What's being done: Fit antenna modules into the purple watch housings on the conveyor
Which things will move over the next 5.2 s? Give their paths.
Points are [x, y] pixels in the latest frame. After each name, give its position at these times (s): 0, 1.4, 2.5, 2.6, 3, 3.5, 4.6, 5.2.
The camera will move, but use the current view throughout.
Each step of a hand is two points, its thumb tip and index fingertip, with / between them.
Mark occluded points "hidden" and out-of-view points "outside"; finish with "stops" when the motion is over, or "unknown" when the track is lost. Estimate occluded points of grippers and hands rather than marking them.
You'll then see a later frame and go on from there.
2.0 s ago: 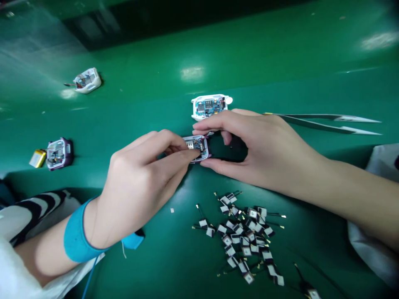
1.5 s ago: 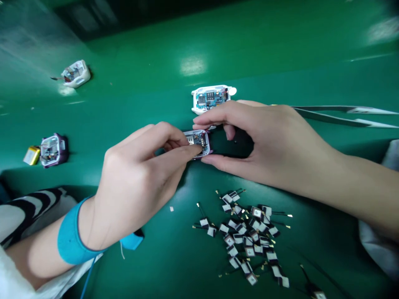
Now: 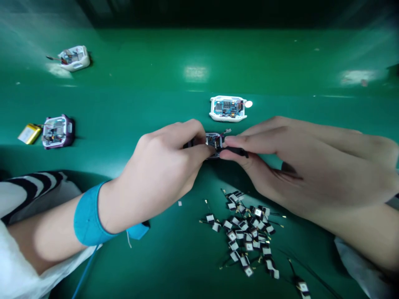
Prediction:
purple watch housing: [212, 145] [210, 165] [210, 162] [211, 161] [213, 162] [212, 163] [161, 82] [118, 46]
left hand: [206, 151]/[198, 164] [212, 178]/[233, 118] [215, 177]/[222, 114] [215, 175]/[223, 114] [221, 183]/[216, 114] [220, 182]/[213, 121] [171, 105]/[127, 2] [141, 55]/[136, 14]
right hand: [230, 141]/[236, 149] [230, 167]/[225, 168] [233, 156]/[215, 146] [232, 153]/[217, 145] [220, 142]/[213, 144] [219, 146]/[220, 153] [173, 42]/[158, 58] [225, 129]/[219, 100]

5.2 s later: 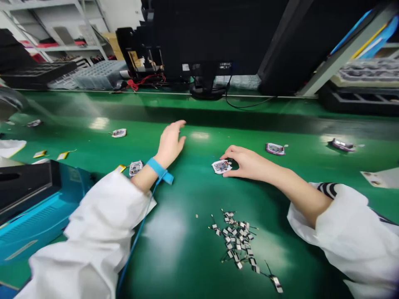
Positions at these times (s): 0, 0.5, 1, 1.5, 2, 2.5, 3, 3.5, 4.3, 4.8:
purple watch housing: [183, 145] [173, 136] stops
white watch housing: [221, 166] [217, 182] [216, 182] [216, 182] [216, 181] [218, 181] stops
square antenna module with wire: [214, 226] [214, 226] [216, 226] [208, 224] [201, 213] hidden hidden hidden hidden hidden
left hand: [186, 142]/[187, 130] [208, 221]/[214, 224] [205, 220]/[216, 220] [206, 221]/[206, 206] [197, 221]/[205, 219] [210, 188]/[213, 186] [218, 183]/[219, 186] [219, 184]/[220, 185] stops
right hand: [223, 175]/[219, 160] [219, 191]/[218, 175] [224, 179]/[221, 174] [226, 182]/[224, 173] [227, 184]/[224, 176] [223, 189]/[219, 172] [223, 190]/[220, 177] stops

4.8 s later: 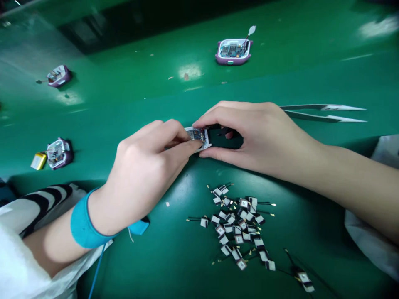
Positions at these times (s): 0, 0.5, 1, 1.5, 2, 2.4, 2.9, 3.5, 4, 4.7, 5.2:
white watch housing: [197, 139] [195, 138] [186, 142] [185, 143] [188, 138] [188, 153] [205, 154] [200, 153] [198, 179] hidden [192, 163]
black pressing tool: [229, 131] [237, 110] [218, 132] [212, 142] [210, 142] [247, 135] hidden hidden hidden hidden hidden
left hand: [196, 145]/[193, 151] [198, 146]/[194, 150] [188, 147]/[192, 154] [189, 148]/[184, 157] [195, 151]/[191, 155] [184, 159]/[211, 93] [208, 165]/[219, 103] [206, 163]/[208, 104] [212, 182]/[214, 115] [213, 173]/[189, 109] [212, 175]/[193, 119]
right hand: [203, 153]/[195, 134] [223, 114]/[203, 117] [213, 140]/[216, 138] [210, 138]/[214, 153] [205, 140]/[222, 152] [221, 138]/[221, 140] [227, 145]/[219, 150] [228, 140]/[220, 150] [219, 158]/[205, 153] [207, 133]/[201, 140] [206, 139]/[210, 146]

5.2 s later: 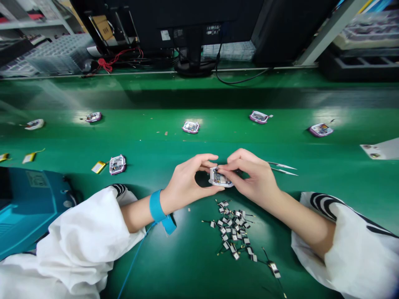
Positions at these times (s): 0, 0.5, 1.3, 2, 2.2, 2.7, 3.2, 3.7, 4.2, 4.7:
white watch housing: [220, 177] [220, 179] [204, 168] [166, 127] [154, 123] stops
purple watch housing: [191, 127] [191, 127] [191, 127] [176, 128] [174, 128] [199, 156] [206, 168] [204, 166] [211, 164] [212, 165]
square antenna module with wire: [213, 223] [213, 223] [213, 223] [213, 223] [213, 223] [213, 225] [189, 194] [192, 172] hidden hidden
left hand: [223, 189]/[219, 160] [224, 192]/[218, 160] [212, 182]/[203, 150] [173, 136]/[161, 118] [158, 126]/[152, 111] [215, 228]/[215, 223] [186, 202]/[193, 196] [191, 180]/[196, 176] [205, 171]/[210, 172] [206, 171]/[208, 171]
right hand: [222, 170]/[223, 173] [226, 172]/[221, 169] [206, 164]/[209, 162] [187, 135]/[181, 119] [171, 128]/[173, 117] [200, 164]/[197, 142] [211, 161]/[206, 162] [210, 175]/[208, 152] stops

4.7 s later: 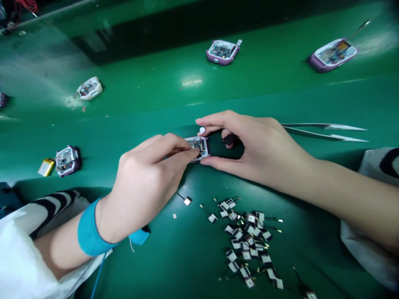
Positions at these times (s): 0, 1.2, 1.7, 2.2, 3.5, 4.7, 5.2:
purple watch housing: [196, 149] [191, 150] [177, 156] [188, 154] [178, 160] hidden [200, 157]
black pressing tool: [230, 140] [238, 125] [215, 155] [225, 149] [215, 157] [255, 128] [252, 130]
left hand: [191, 158]/[197, 156] [194, 157]/[196, 161] [187, 158]/[191, 165] stops
right hand: [206, 159]/[197, 127] [222, 134]/[205, 128] [209, 154]/[210, 160] [218, 151]/[222, 157] [213, 152]/[223, 172] [238, 133]/[266, 137] [234, 139]/[274, 141]

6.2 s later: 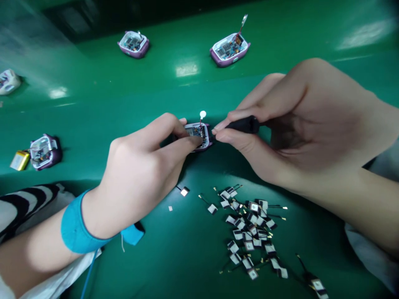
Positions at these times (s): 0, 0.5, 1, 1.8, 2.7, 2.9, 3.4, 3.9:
purple watch housing: [197, 136] [196, 136] [193, 135] [200, 137] [204, 135] [206, 133] [204, 135] [201, 138]
black pressing tool: [240, 125] [225, 136] [217, 142] [234, 120] [238, 117] [244, 112] [240, 116] [233, 120]
left hand: [192, 147]/[194, 149] [193, 148]/[196, 145] [191, 145]/[194, 149] [196, 149]/[204, 147] [195, 150]/[198, 148] [195, 148]/[197, 153] [196, 151]/[197, 151] [196, 151]/[197, 148]
right hand: [210, 133]/[236, 145] [207, 141]/[223, 148] [219, 135]/[220, 155] [225, 128]/[228, 124] unknown

